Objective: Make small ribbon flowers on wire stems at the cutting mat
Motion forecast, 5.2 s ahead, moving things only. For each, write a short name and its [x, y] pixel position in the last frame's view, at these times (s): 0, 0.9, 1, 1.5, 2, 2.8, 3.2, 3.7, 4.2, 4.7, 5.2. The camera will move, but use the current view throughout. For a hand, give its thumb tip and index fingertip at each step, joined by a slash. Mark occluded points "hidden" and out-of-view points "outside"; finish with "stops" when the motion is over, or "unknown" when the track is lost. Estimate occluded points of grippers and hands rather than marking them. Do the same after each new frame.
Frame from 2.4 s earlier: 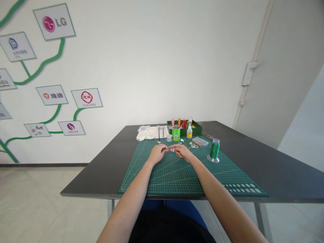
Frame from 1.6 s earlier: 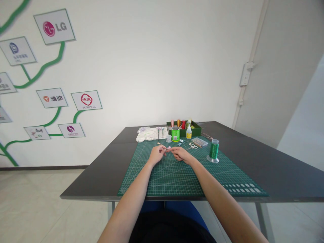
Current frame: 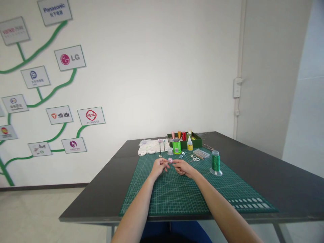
pink ribbon flower on wire stem: [170, 161] [167, 156] [166, 155] [164, 155] [167, 156] [168, 156] [168, 154] [170, 158] [170, 163] [176, 171] [176, 170]
left hand: [170, 162]/[168, 163] [166, 158]/[165, 159] [166, 158]/[165, 159] [164, 157]/[163, 158] [166, 158]/[165, 159] [165, 158]/[165, 159] [166, 156]/[166, 158] [166, 160]/[167, 161] [167, 165]/[168, 166] [171, 171]/[174, 173] [172, 169]/[173, 172]
right hand: [172, 166]/[170, 164] [177, 161]/[173, 159] [178, 160]/[174, 159] [186, 157]/[184, 153] [172, 160]/[170, 153] [168, 164]/[165, 162] [168, 163]/[165, 160] [171, 167]/[165, 164] [171, 171]/[167, 171] [174, 166]/[171, 165] [176, 164]/[174, 164]

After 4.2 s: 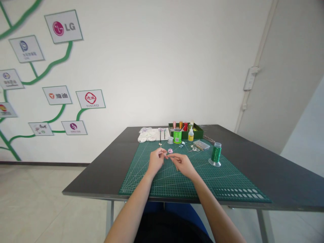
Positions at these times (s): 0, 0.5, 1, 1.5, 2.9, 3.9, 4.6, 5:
pink ribbon flower on wire stem: [170, 151] [175, 159] [176, 158] [172, 153] [170, 153] [175, 154] [171, 145] [172, 145]
left hand: [167, 152]/[167, 153] [170, 158]/[173, 160] [171, 157]/[173, 159] [167, 152]/[169, 154] [162, 154]/[166, 155] [167, 152]/[170, 155] [165, 146]/[167, 148] [166, 146]/[167, 148]
right hand: [170, 159]/[166, 158] [174, 154]/[171, 153] [176, 152]/[173, 152] [172, 156]/[170, 156] [171, 164]/[168, 166] [174, 147]/[168, 145] [172, 155]/[166, 153] [175, 157]/[168, 154]

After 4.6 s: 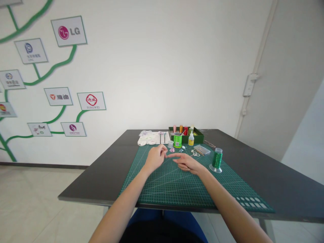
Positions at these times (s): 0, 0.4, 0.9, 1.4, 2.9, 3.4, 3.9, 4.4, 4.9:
pink ribbon flower on wire stem: [172, 150] [173, 150] [171, 146] [169, 141] [181, 164] [179, 162] [176, 157] [172, 156] [179, 166]
left hand: [165, 151]/[168, 153] [167, 151]/[168, 152] [169, 150]/[167, 150] [168, 144]/[165, 145] [170, 164]/[173, 168] [169, 162]/[172, 167] [166, 159]/[169, 163] [163, 159]/[166, 162] [168, 164]/[171, 169]
right hand: [173, 160]/[167, 157] [175, 162]/[168, 159] [178, 160]/[170, 155] [189, 159]/[186, 156] [182, 159]/[173, 159] [175, 147]/[168, 146] [178, 172]/[172, 172] [185, 186]/[184, 193] [190, 177]/[181, 180]

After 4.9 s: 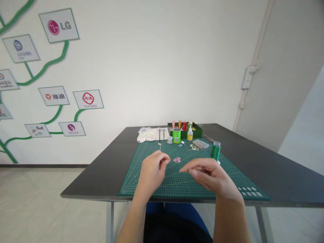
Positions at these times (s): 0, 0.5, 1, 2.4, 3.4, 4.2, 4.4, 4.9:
pink ribbon flower on wire stem: [177, 160] [178, 161] [172, 152] [169, 148] [176, 153] [179, 157] [178, 158] hidden
left hand: [167, 159]/[170, 164] [168, 160]/[171, 165] [165, 155]/[166, 158] [167, 153]/[165, 155] [170, 157]/[170, 159] [173, 158]/[171, 162] stops
right hand: [188, 170]/[180, 174] [176, 142]/[169, 140] [174, 165]/[168, 164] [185, 159]/[184, 151] [179, 157]/[172, 160] [175, 152]/[169, 153] [175, 155]/[169, 156] [179, 159]/[170, 160]

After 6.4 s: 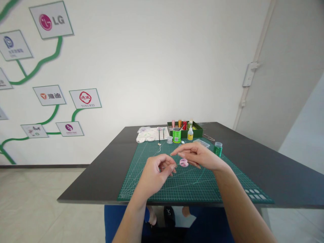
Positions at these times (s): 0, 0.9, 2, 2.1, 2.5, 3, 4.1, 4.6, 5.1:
pink ribbon flower on wire stem: [184, 163] [182, 165] [182, 163] [182, 163] [180, 164] [178, 162] [182, 165] [175, 159] [172, 156]
left hand: [177, 165]/[176, 169] [175, 167]/[174, 171] [173, 166]/[174, 169] [173, 166]/[174, 169] [171, 167]/[172, 170] [170, 165]/[172, 169] [173, 168]/[175, 173] [173, 164]/[171, 166] [170, 162]/[168, 164]
right hand: [178, 154]/[172, 157] [177, 170]/[171, 170] [179, 174]/[170, 172] [179, 174]/[171, 172] [177, 174]/[169, 172] [180, 188]/[172, 184] [176, 161]/[171, 163] [184, 175]/[174, 169] [192, 165]/[191, 159]

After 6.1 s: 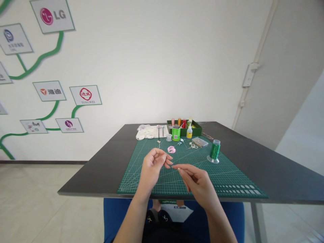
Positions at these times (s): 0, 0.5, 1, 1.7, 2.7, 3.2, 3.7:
pink ribbon flower on wire stem: [172, 150] [178, 157] [180, 162] [170, 154] [177, 161] [174, 157] [172, 154]
left hand: [168, 154]/[167, 157] [170, 161]/[172, 163] [174, 164]/[173, 168] [164, 158]/[165, 161] [171, 163]/[171, 167] [169, 161]/[169, 164] [170, 158]/[168, 159]
right hand: [178, 169]/[171, 169] [183, 169]/[175, 171] [175, 146]/[168, 146] [178, 170]/[174, 173] [172, 147]/[165, 149] [172, 152]/[167, 154] [180, 169]/[172, 167]

